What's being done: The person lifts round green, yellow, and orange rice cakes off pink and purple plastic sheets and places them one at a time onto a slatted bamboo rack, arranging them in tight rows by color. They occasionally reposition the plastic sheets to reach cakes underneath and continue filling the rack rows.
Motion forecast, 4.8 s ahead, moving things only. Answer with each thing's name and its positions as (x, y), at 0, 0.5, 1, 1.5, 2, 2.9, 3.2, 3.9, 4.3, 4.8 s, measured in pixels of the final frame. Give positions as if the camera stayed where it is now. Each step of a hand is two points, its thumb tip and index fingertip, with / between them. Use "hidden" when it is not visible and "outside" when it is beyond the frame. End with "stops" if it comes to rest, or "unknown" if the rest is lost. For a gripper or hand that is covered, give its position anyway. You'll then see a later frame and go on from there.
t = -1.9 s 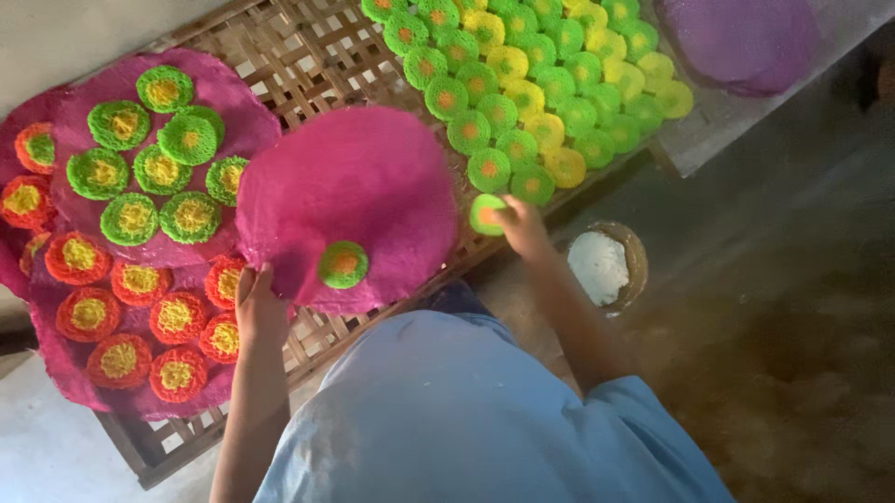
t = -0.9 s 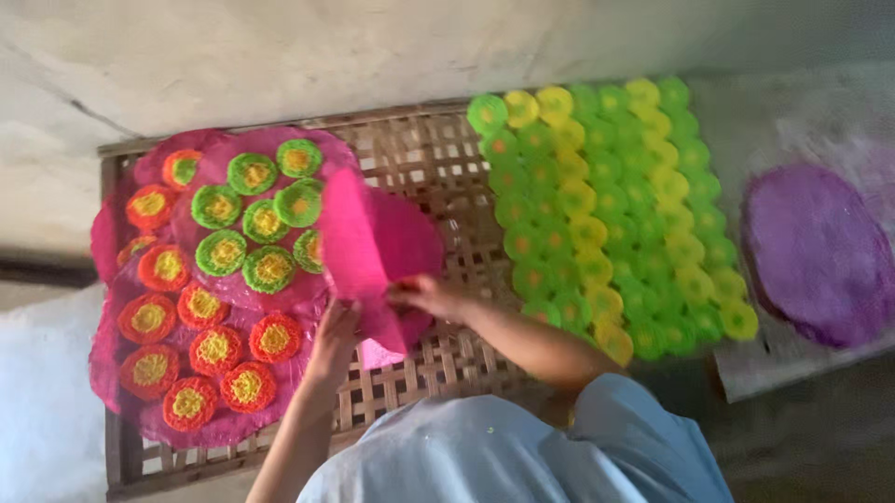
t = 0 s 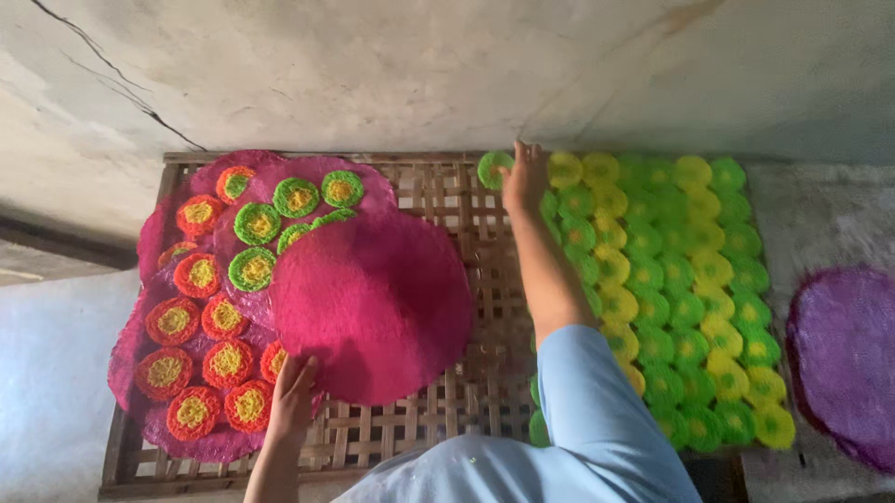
pink plastic sheet: (372, 305) (532, 274) outside (860, 373) stops
pink plastic sheet: (305, 235) (305, 235) (305, 235) (305, 235) (319, 236) (355, 303) stops
green rice cake: (328, 244) (328, 244) (328, 244) (328, 244) (328, 244) (494, 207) (503, 207) stops
green rice cake: (341, 189) (341, 189) (341, 189) (341, 189) (341, 189) (341, 189) (368, 242) (500, 246) (508, 239) (508, 239)
green rice cake: (344, 270) (344, 270) (344, 270) (344, 270) (344, 270) (344, 270) (344, 270) (382, 284) (389, 277) (500, 284)
green rice cake: (334, 290) (334, 290) (334, 290) (334, 290) (334, 290) (334, 290) (334, 290) (334, 290) (334, 290) (404, 335)
left hand: (310, 360)/(313, 349) (433, 379)/(436, 333) (416, 361)/(409, 336) (332, 304)/(314, 279) (354, 311)/(348, 294) (382, 264)/(372, 241) (370, 235)/(350, 220) (388, 289)/(375, 258) (405, 281)/(399, 271) (401, 338)/(398, 303)
right hand: (496, 159)/(514, 130) (610, 285)/(605, 288) outside (740, 297)/(779, 309) (358, 242)/(362, 223) (495, 198)/(518, 183) (508, 198)/(518, 183) (500, 241)/(510, 227) (477, 260)/(485, 252) (505, 277)/(512, 256)

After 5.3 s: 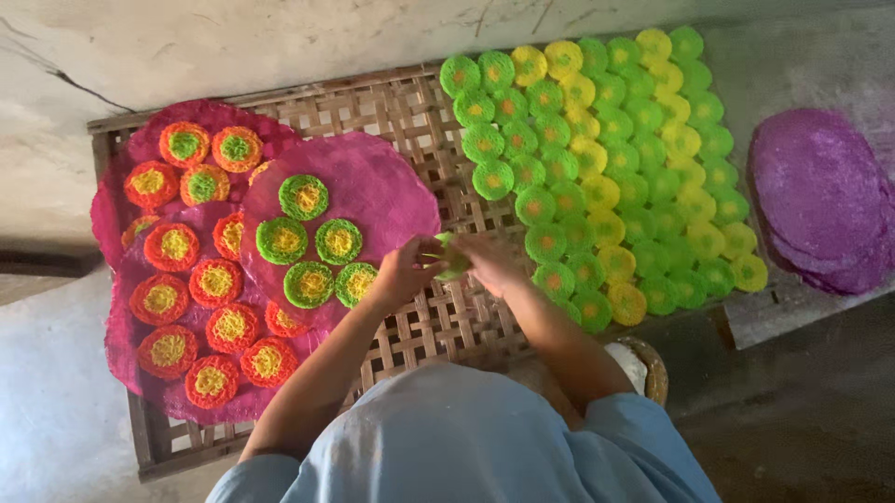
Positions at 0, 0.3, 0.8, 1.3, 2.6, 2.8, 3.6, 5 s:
pink plastic sheet: (341, 231) (341, 231) (341, 231) (341, 231) (341, 231) (341, 231) (341, 231) (351, 203)
green rice cake: (449, 257) (492, 221) (505, 213) stops
green rice cake: (338, 240) (338, 240) (364, 256) (502, 257) (514, 250) stops
green rice cake: (358, 285) (358, 285) (358, 285) (367, 292) (517, 296) (517, 286) stops
green rice cake: (309, 284) (309, 284) (309, 284) (309, 284) (335, 295) (446, 345) (524, 325) (524, 325)
left hand: (430, 252)/(430, 243) (335, 236)/(331, 204) (379, 252)/(370, 244) (371, 300)/(358, 267) (343, 295)/(334, 292) (413, 350)/(415, 327) (292, 229)/(282, 220) (292, 238)/(297, 238)
right hand: (444, 241)/(440, 237) (493, 215)/(499, 198) (452, 248)/(451, 237) (504, 251)/(509, 235) (477, 305)/(486, 284) (453, 333)/(445, 322) (460, 282)/(465, 259) (371, 134)/(372, 128)

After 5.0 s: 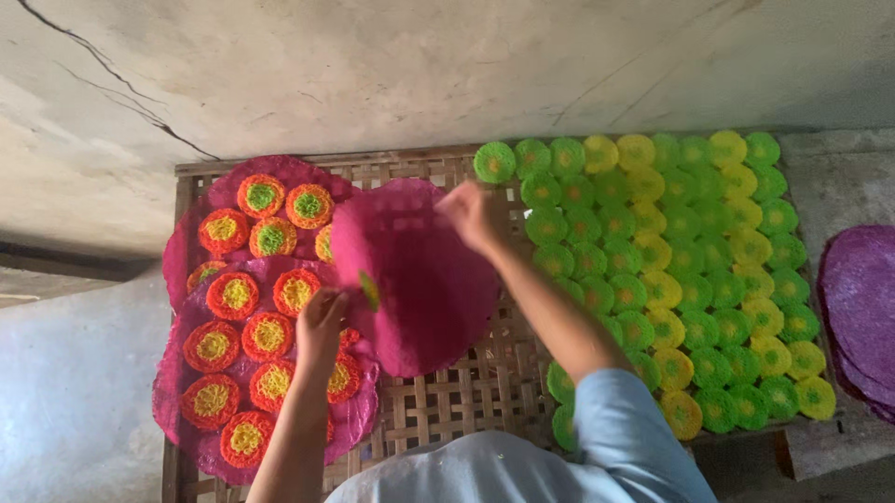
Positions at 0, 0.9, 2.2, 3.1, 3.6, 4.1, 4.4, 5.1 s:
pink plastic sheet: (413, 277) (399, 296) outside outside stops
pink plastic sheet: (266, 366) (266, 366) (271, 361) (290, 377) stops
green rice cake: (369, 289) (505, 198) (513, 212) stops
orange rice cake: (296, 292) (296, 292) (296, 292) (314, 276) (509, 236) stops
orange rice cake: hidden hidden (342, 339) (342, 339) (342, 339) (368, 334) (472, 297) (524, 265)
orange rice cake: (341, 377) (341, 377) (341, 377) (341, 377) (341, 377) (341, 377) (341, 377) (418, 378)
left hand: (345, 296)/(349, 295) (321, 316)/(322, 316) (370, 375)/(359, 351) (331, 277)/(320, 271) (349, 314)/(335, 286) (382, 319)/(372, 320) (368, 350)/(358, 326) (403, 383)/(394, 362)
right hand: (440, 207)/(440, 200) (510, 179)/(524, 148) outside (392, 318)/(386, 312) (509, 226)/(509, 216) (438, 278)/(432, 282) (475, 281)/(473, 269) (435, 356)/(421, 357)

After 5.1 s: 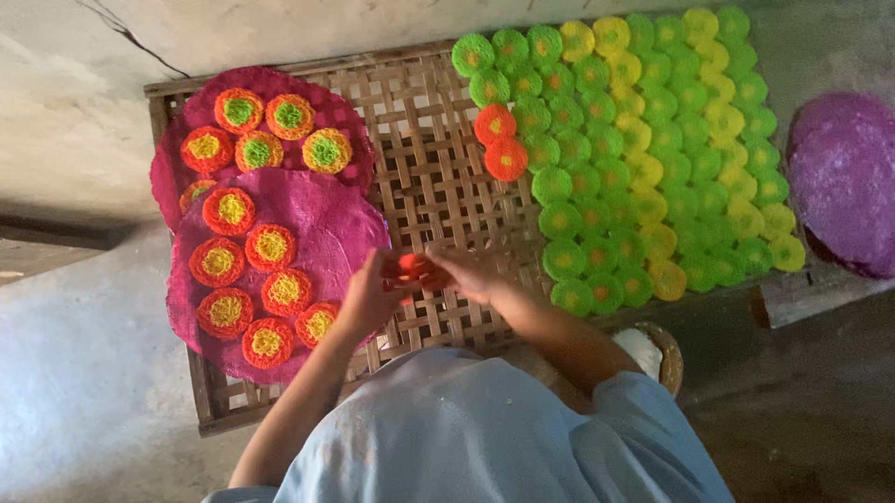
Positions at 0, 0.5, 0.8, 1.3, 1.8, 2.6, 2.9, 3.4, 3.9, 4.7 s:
orange rice cake: (415, 268) (513, 190) stops
orange rice cake: (228, 211) (230, 209) (250, 192) (507, 241) (524, 232) stops
orange rice cake: (270, 247) (270, 247) (270, 247) (270, 247) (304, 257) (529, 277) stops
orange rice cake: (287, 291) (287, 291) (287, 291) (287, 291) (287, 291) (307, 302) (392, 313) (549, 329) (535, 323) (532, 309)
orange rice cake: (319, 326) (319, 326) (319, 326) (319, 326) (319, 326) (319, 326) (319, 326) (319, 326) (359, 347) (431, 58)
orange rice cake: (217, 261) (217, 261) (217, 261) (217, 261) (217, 261) (217, 261) (217, 261) (217, 261) (217, 261) (275, 255)
left hand: (401, 273)/(390, 258) (238, 213)/(202, 201) (270, 195)/(258, 188) (277, 234)/(247, 213) (320, 249)/(310, 249) (301, 300)/(288, 280) (384, 320)/(379, 301) (320, 357)/(315, 322) (358, 335)/(345, 316) (280, 266)/(251, 255)
right hand: (429, 249)/(415, 256) (509, 185)/(518, 159) (492, 194)/(495, 175) (505, 237)/(508, 225) (480, 248)/(478, 235) (538, 274)/(551, 255) (423, 315)/(410, 301) (548, 326)/(548, 311) (532, 319)/(551, 302) (430, 53)/(437, 32)

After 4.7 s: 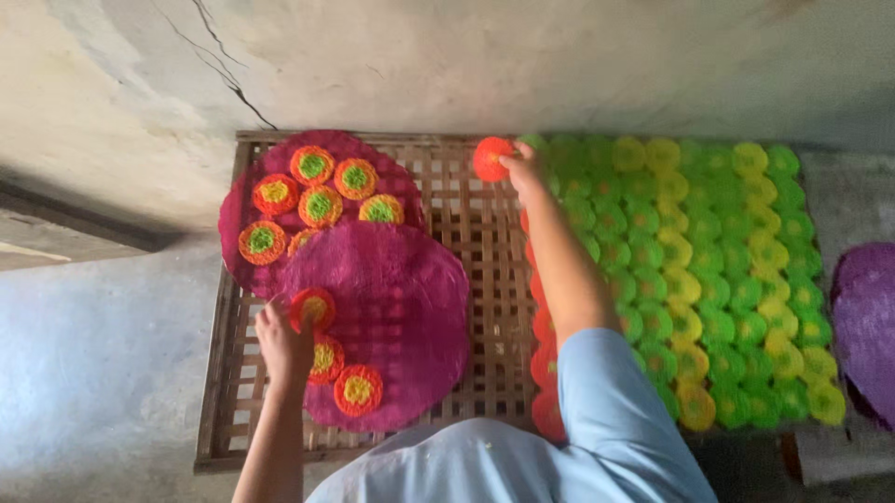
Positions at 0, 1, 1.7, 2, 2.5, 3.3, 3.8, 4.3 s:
pink plastic sheet: (375, 326) (419, 312) (432, 308) (405, 298) (377, 296) (369, 305) (434, 316) outside
orange rice cake: (312, 309) (468, 219) (501, 189) stops
orange rice cake: (323, 359) (323, 359) (378, 286) (435, 262) (507, 214) (503, 227) stops
orange rice cake: (358, 390) (358, 390) (358, 390) (358, 390) (358, 390) (509, 263) stops
left hand: (311, 315)/(288, 299) (346, 304)/(318, 277) (353, 302)/(358, 301) (321, 309)/(323, 305) (303, 346)/(306, 340) (294, 354)/(299, 339) (406, 341)/(407, 313) (468, 354)/(470, 330)
right hand: (492, 151)/(502, 134) (477, 204)/(469, 196) (401, 280)/(399, 266) (446, 257)/(441, 241) (513, 208)/(522, 186) (508, 248)/(518, 228) (430, 311)/(428, 282) outside

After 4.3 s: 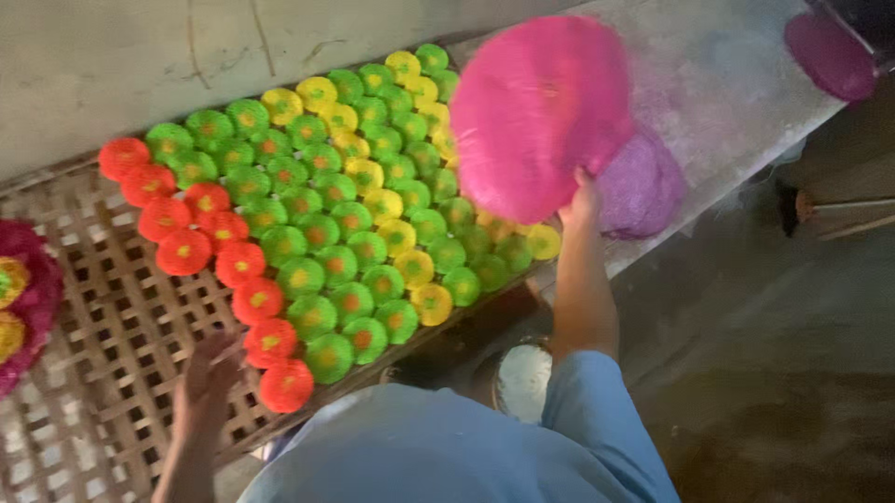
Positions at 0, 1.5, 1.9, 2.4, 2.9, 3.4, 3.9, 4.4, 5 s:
pink plastic sheet: (543, 119) hidden (299, 234) stops
dark pink plastic sheet: (25, 300) outside outside stops
yellow rice cake: (7, 335) (7, 335) (121, 363) (147, 358) (245, 297) (243, 280) (260, 281) stops
yellow rice cake with green center: (8, 281) (8, 281) (8, 281) (8, 281) (104, 317) (113, 323) (260, 330) (277, 319) (277, 319)
orange rice cake with green center: outside outside outside outside outside outside (62, 307) (102, 325) (264, 366)
left hand: (230, 361)/(228, 337) (109, 382)/(104, 367) (125, 352)/(110, 345) (155, 362)/(128, 355) (141, 321)/(114, 290) (139, 310)/(134, 319) (84, 300)/(36, 275) (134, 316)/(129, 319) (83, 418)/(43, 402)
right hand: (575, 154)/(572, 143) (170, 353)/(163, 345) (158, 365)/(160, 357) (172, 337)/(178, 332) (248, 294)/(239, 277) (241, 282)/(233, 263) (274, 319)/(274, 300) (211, 338)/(216, 322) (298, 359)/(294, 332)

